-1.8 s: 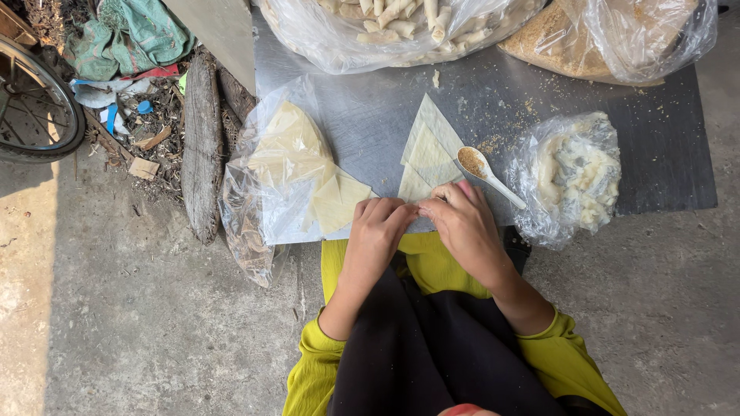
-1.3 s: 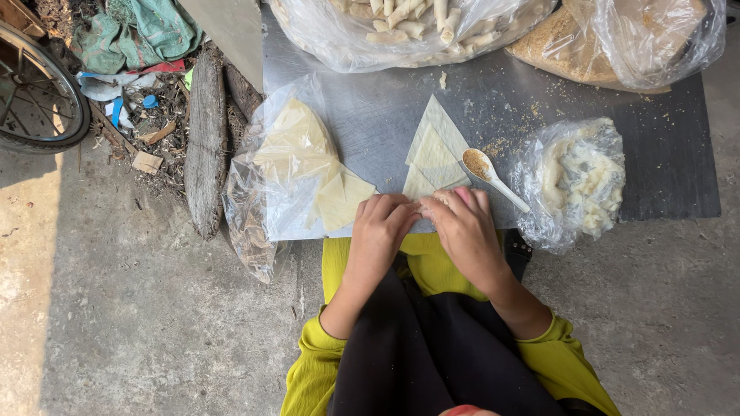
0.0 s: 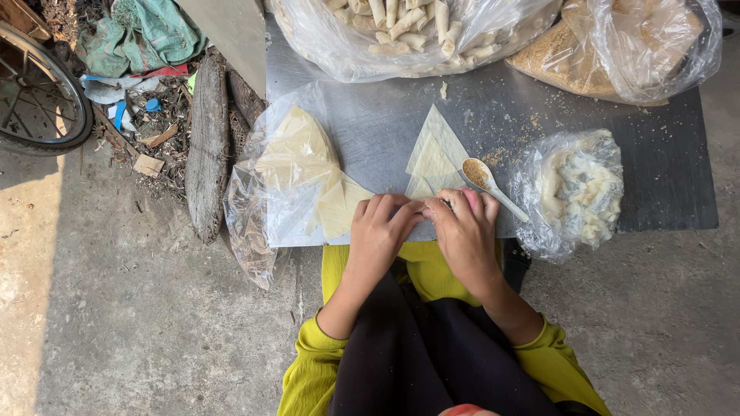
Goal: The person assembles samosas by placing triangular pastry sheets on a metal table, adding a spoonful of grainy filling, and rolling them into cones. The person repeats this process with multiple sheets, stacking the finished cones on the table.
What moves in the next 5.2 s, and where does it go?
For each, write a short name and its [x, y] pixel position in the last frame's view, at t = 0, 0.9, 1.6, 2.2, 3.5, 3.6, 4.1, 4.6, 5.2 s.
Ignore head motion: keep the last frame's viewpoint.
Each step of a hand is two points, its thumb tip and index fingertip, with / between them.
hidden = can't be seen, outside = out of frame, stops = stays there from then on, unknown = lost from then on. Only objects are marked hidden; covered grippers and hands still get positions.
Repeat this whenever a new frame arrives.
white plastic spoon: [490, 185] [490, 185] [490, 185] [490, 185] [490, 184] [483, 184] [696, 30] [678, 33] [660, 36]
triangular pastry sheet: [435, 173] [435, 173] [435, 173] [435, 173] [437, 179] [435, 177] [433, 180] [431, 183] [425, 201]
left hand: [421, 218]/[418, 203] [424, 230]/[421, 219] [423, 229]/[418, 218] [433, 223]/[428, 192] [418, 209]/[419, 196] [418, 205]/[416, 196] [413, 202]/[409, 196] [412, 212]/[416, 199] [403, 231]/[406, 220]
right hand: [427, 212]/[427, 199] [433, 232]/[434, 218] [436, 230]/[433, 212] [448, 214]/[455, 190] [487, 215]/[510, 192] [490, 204]/[508, 192] [682, 90]/[689, 74] [610, 80]/[612, 74] [676, 67]/[675, 63]

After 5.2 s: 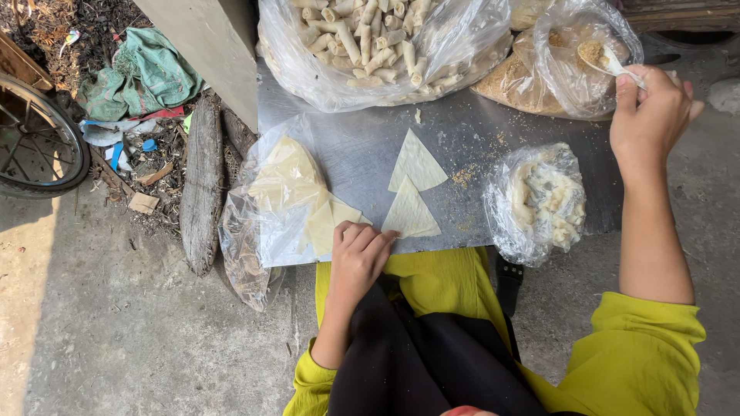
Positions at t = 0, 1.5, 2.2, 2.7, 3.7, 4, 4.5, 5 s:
white plastic spoon: [607, 62] [458, 205] [458, 195] stops
right hand: [624, 89]/[623, 84] [464, 220]/[472, 207] [424, 244]/[431, 232] [426, 235]/[432, 228] [416, 247]/[420, 220] [409, 254]/[413, 226] [411, 240]/[409, 230] [409, 241]/[412, 229]

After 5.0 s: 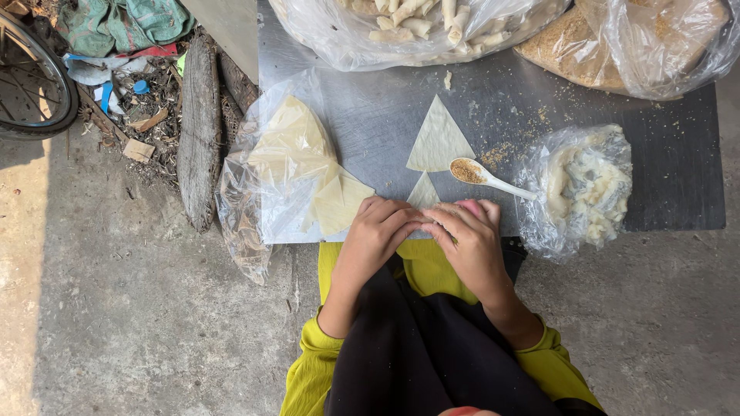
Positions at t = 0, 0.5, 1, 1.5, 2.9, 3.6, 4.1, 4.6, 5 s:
triangular pastry sheet: [424, 201] [422, 201] [421, 200] [424, 206] [429, 201] [429, 198] [433, 211] [434, 210] [450, 214]
left hand: [418, 227]/[416, 213] [418, 220]/[413, 212] [416, 222]/[414, 214] [419, 228]/[418, 217] [415, 217]/[424, 198] [430, 213]/[430, 185] [424, 218]/[424, 209] [423, 217]/[426, 206] [426, 218]/[420, 199]
right hand: [424, 224]/[428, 211] [425, 221]/[427, 205] [425, 221]/[426, 205] [426, 227]/[432, 208] [432, 214]/[434, 203] [434, 213]/[444, 186] [465, 207]/[474, 190] [455, 209]/[458, 193] [450, 221]/[452, 205]

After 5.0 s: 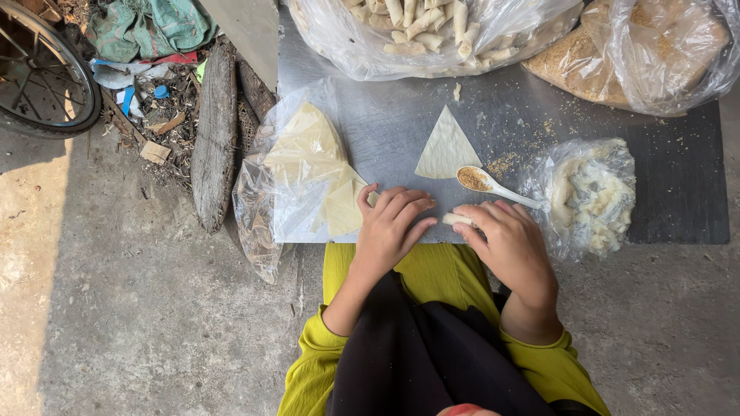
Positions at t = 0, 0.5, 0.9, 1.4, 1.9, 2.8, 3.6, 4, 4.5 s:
white plastic spoon: [494, 186] [494, 186] [484, 181] [718, 42] [684, 64] [632, 97] [453, 211] [510, 187] [516, 184]
triangular pastry sheet: [457, 218] [393, 40] stops
triangular pastry sheet: [446, 149] [445, 149] [446, 149] [447, 143] [449, 186] [443, 204] stops
left hand: [433, 222]/[428, 204] [424, 196]/[431, 168] [431, 176]/[430, 168] [430, 167]/[431, 159] [429, 211]/[436, 201] [424, 231]/[427, 221] [422, 235]/[430, 223] [429, 236]/[436, 217] [432, 236]/[438, 217]
right hand: [456, 227]/[459, 211] [480, 177]/[495, 144] [501, 190]/[507, 183] [734, 81]/[729, 75] [637, 72]/[632, 67] [667, 119]/[660, 119] [482, 228]/[480, 223] [519, 198]/[527, 193] [461, 240]/[469, 225]

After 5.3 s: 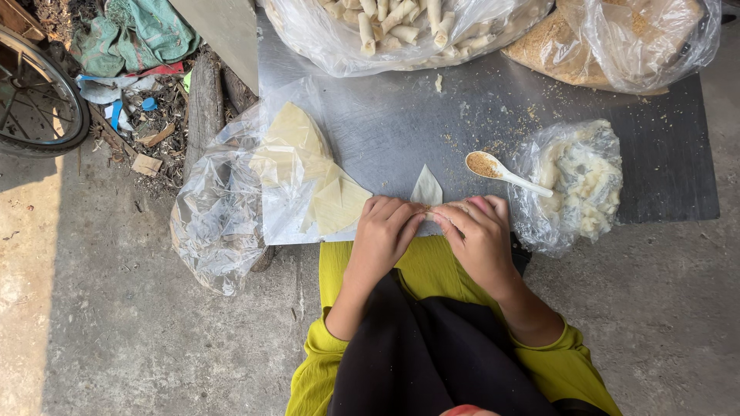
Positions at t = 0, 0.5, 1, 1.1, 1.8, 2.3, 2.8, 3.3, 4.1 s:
triangular pastry sheet: [427, 196] [429, 194] [429, 186] [427, 185] [427, 184] [428, 182] [425, 179] [423, 171] [448, 195]
left hand: [422, 218]/[420, 210] [425, 223]/[422, 208] [420, 206]/[419, 198] [422, 208]/[423, 192] [415, 206]/[421, 192] [424, 195]/[421, 185] [421, 191]/[419, 169] [422, 192]/[420, 164] [360, 226]/[355, 210]
right hand: [434, 217]/[436, 208] [430, 219]/[434, 204] [430, 208]/[431, 196] [432, 205]/[428, 192] [431, 201]/[432, 188] [434, 193]/[432, 182] [431, 180]/[429, 161] [433, 185]/[432, 162] [460, 207]/[459, 191]

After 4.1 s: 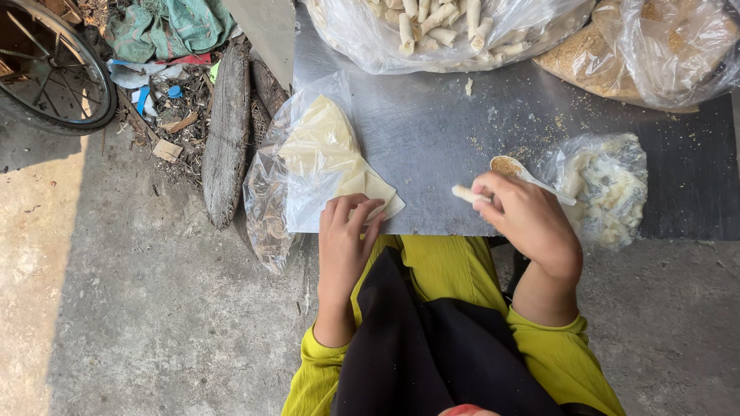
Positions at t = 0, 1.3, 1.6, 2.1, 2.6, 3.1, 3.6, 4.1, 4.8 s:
triangular pastry sheet: [379, 194] [440, 131] [442, 116] [447, 112] stops
triangular pastry sheet: hidden [371, 195] [371, 195] [371, 195] [449, 140] [446, 149] [449, 142] stops
triangular pastry sheet: hidden hidden hidden hidden [376, 198] [376, 198] [366, 194] [441, 165] [448, 180]
left hand: [381, 217]/[378, 201] [376, 228]/[371, 206] [376, 228]/[371, 221] [372, 221]/[367, 214] [371, 224]/[363, 209] [367, 226]/[362, 213] [364, 223]/[356, 210] [366, 222]/[359, 206] [418, 223]/[417, 199]
right hand: [479, 208]/[479, 193] [458, 146]/[463, 135] [447, 139]/[449, 133] [395, 213]/[384, 189] [452, 162]/[450, 150] [465, 170]/[468, 160] [383, 217]/[377, 200] [454, 185]/[453, 177] [559, 210]/[561, 193]

